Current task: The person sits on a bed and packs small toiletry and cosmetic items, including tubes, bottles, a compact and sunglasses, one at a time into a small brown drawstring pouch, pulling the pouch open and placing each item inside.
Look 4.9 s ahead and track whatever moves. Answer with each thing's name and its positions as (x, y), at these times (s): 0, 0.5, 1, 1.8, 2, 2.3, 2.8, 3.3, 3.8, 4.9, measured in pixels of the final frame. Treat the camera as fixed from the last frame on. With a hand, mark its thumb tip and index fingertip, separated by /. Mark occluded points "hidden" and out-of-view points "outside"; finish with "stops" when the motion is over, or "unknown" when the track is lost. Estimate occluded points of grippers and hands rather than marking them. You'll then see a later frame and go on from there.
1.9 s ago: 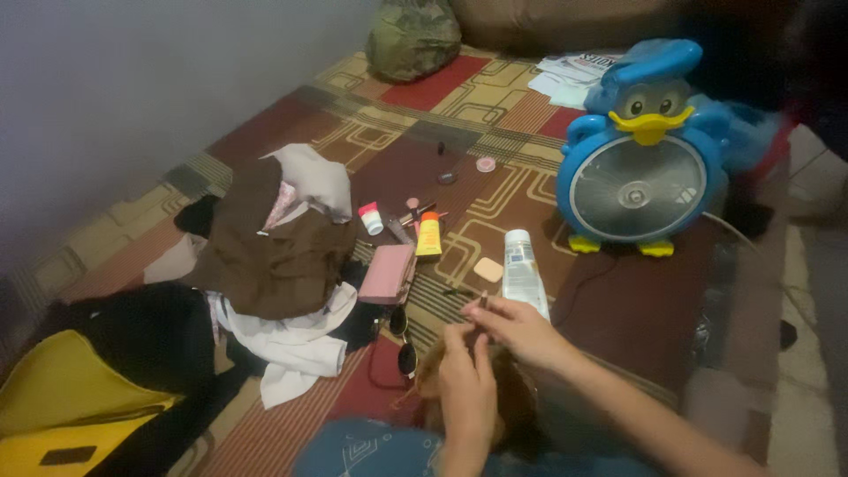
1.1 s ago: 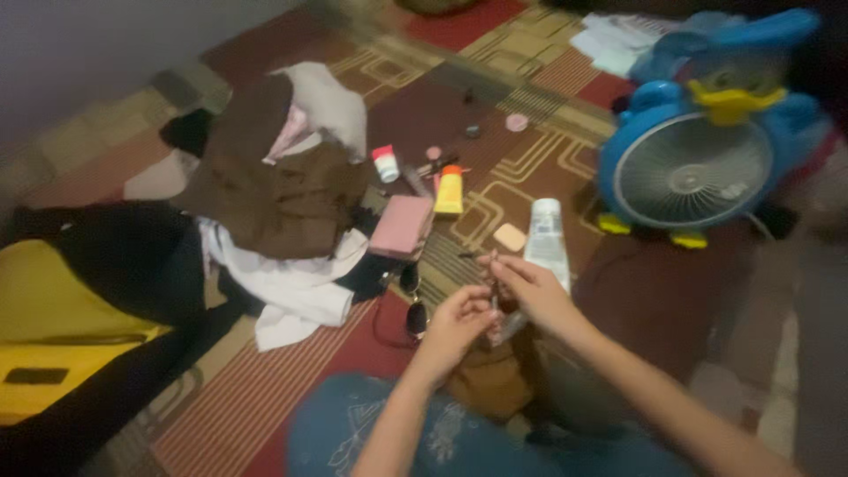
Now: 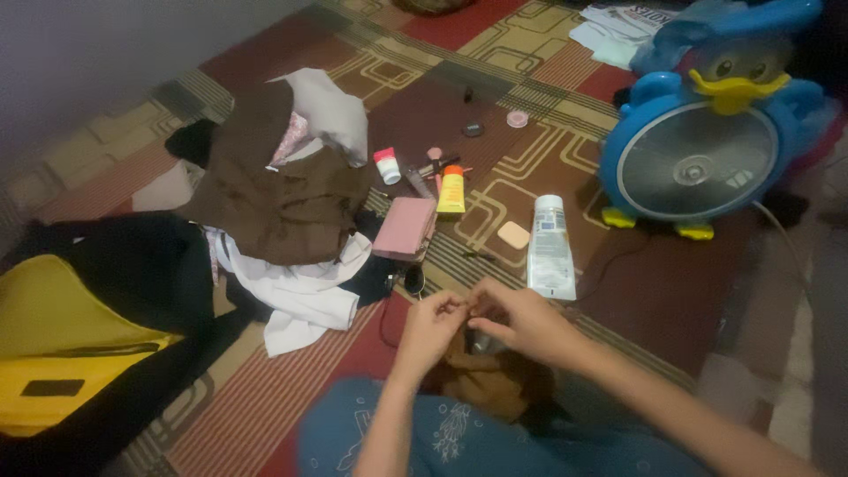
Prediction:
brown drawstring pouch: (490, 378) (492, 369) (507, 387) (504, 370) (503, 368) (502, 360) (502, 368) stops
black makeup pencil: hidden hidden hidden hidden hidden hidden hidden (490, 259) (503, 272) (502, 286)
left hand: (465, 308)/(465, 309) (445, 294)/(445, 300) (489, 353)/(482, 353) (413, 267)/(411, 269) (409, 208)/(408, 206) (394, 178)/(394, 171) (380, 177)/(382, 167) (492, 293)/(487, 270) (486, 292)/(488, 281) (498, 297)/(492, 281)
right hand: (474, 325)/(476, 304) (485, 329)/(475, 314) (524, 341)/(519, 335) (525, 309)/(529, 305) (532, 295)/(531, 297) (511, 306)/(510, 284) (501, 311)/(488, 284) (504, 277)/(497, 256) (529, 256)/(519, 255) (534, 274)/(523, 256)

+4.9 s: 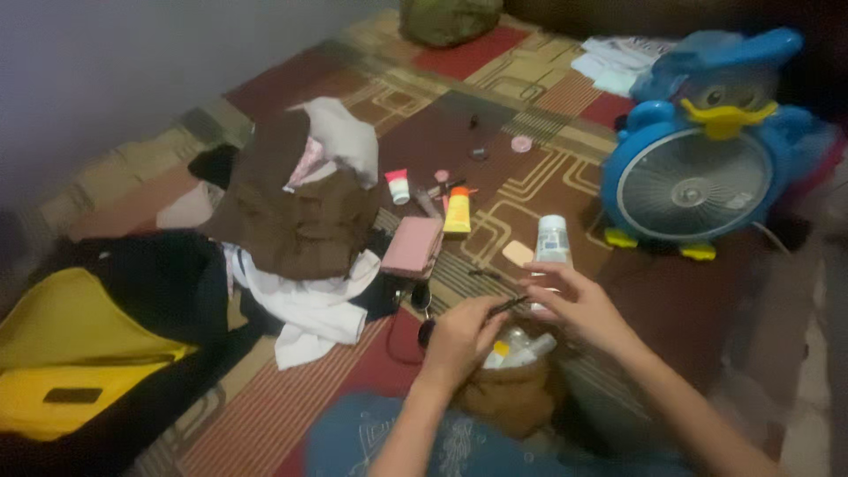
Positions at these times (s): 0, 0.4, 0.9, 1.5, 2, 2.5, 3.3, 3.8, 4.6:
brown drawstring pouch: (513, 387) (506, 385) (501, 384) (490, 388) (507, 381) (507, 369) (500, 394) stops
yellow tube with orange cap: (457, 211) (457, 211) (457, 211) (457, 211) (457, 211) (467, 208) (458, 277) (456, 296) (449, 300)
black makeup pencil: (509, 305) (533, 290) (503, 325) (480, 350) hidden hidden hidden hidden hidden
left hand: (505, 316)/(499, 299) (496, 324)/(480, 307) (475, 336)/(471, 337) (475, 327)/(476, 325) (486, 250)/(477, 235) (477, 216)/(483, 199) (459, 289)/(473, 274) (441, 295)/(469, 279) (429, 296)/(465, 283)
right hand: (541, 293)/(530, 275) (550, 277)/(558, 257) (511, 316)/(518, 302) (499, 353)/(493, 339) (508, 331)/(518, 328) (516, 335)/(513, 326) (477, 302)/(474, 268) (449, 349)/(448, 284) (452, 342)/(444, 321)

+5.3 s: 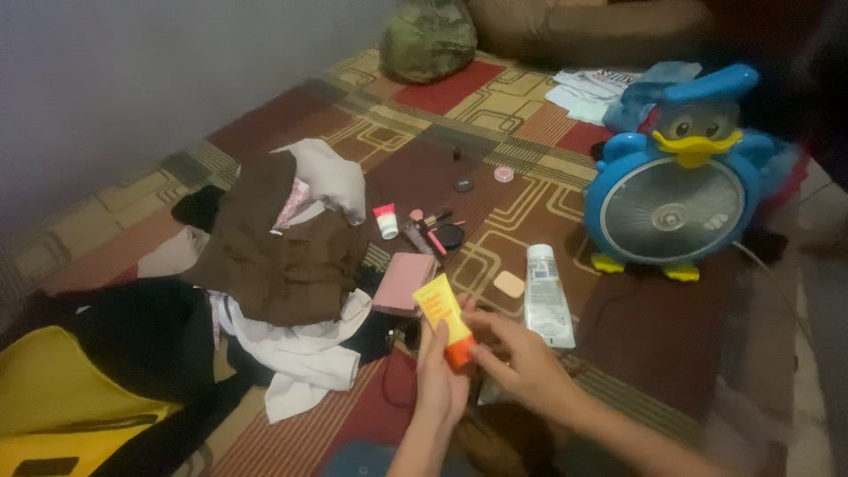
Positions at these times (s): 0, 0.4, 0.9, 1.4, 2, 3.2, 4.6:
brown drawstring pouch: (510, 435) (510, 435) (510, 435) (510, 435) (498, 435) (497, 445) (521, 449)
yellow tube with orange cap: (445, 319) (468, 328) (481, 329) (502, 327) (506, 322) (485, 367) (498, 381)
left hand: (439, 321)/(445, 293) (456, 328)/(475, 309) (472, 334)/(479, 306) (489, 344)/(487, 320) (475, 376)/(468, 352) (454, 358)/(457, 344) (477, 407)/(451, 368)
right hand: (476, 352)/(467, 318) (468, 355)/(466, 292) (485, 364)/(478, 309) (510, 336)/(514, 286) (508, 333)/(521, 289) (489, 365)/(501, 327) (500, 380)/(501, 338)

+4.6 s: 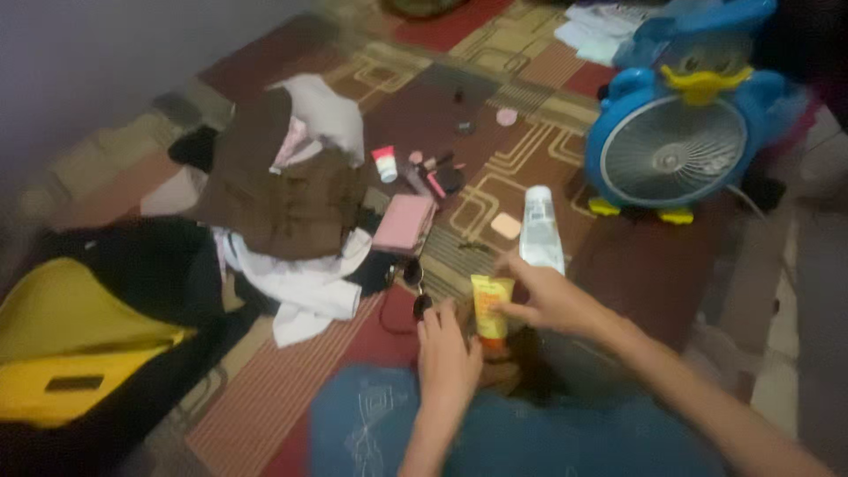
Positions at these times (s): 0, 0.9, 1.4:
brown drawstring pouch: (510, 368) (501, 365) (494, 354)
yellow tube with orange cap: (492, 311) (474, 340) (472, 333)
left hand: (471, 336)/(448, 301) (451, 322)/(446, 304) (443, 328)/(441, 311)
right hand: (494, 310)/(496, 273) (493, 354)/(481, 322) (513, 346)/(498, 299)

